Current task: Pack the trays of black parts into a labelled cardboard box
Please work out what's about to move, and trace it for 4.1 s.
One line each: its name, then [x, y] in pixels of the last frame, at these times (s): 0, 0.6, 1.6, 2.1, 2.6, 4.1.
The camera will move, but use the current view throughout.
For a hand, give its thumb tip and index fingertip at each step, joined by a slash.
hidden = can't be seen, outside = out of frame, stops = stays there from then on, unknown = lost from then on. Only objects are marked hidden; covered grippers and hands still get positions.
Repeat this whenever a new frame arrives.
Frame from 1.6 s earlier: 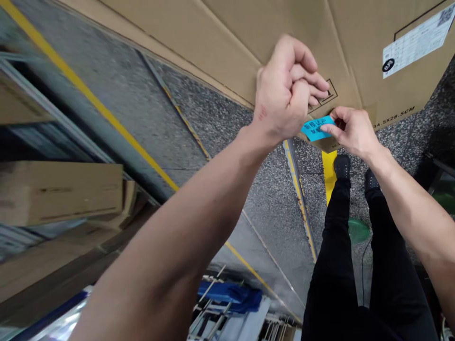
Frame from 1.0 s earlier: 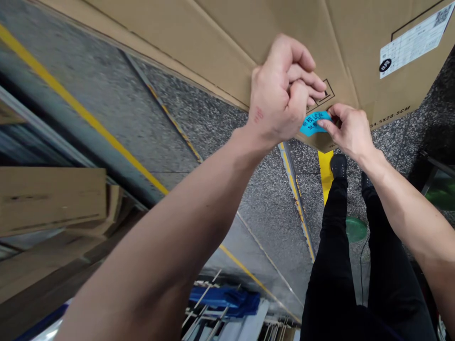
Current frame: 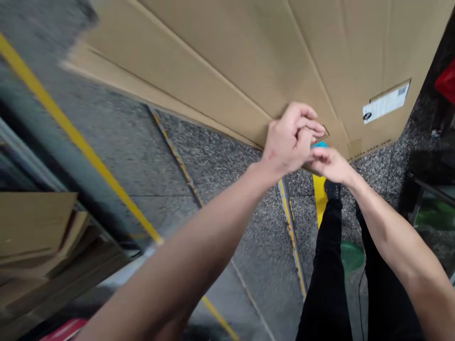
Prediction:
brown cardboard box: [284, 71] [328, 111] [328, 118] [328, 118] [319, 118] [335, 104]
clear plastic bag: hidden [327, 122] [344, 123] [338, 121] [322, 127] hidden
left hand: [304, 129]/[315, 116] [352, 220]/[353, 201] [343, 145]/[332, 125] [345, 135]/[332, 125] [342, 142]/[331, 124] [345, 140]/[323, 118]
right hand: [308, 158]/[302, 160] [373, 193]/[372, 194] [344, 147]/[352, 144] [431, 146]/[428, 140] [348, 140]/[354, 124] [354, 149]/[354, 132]

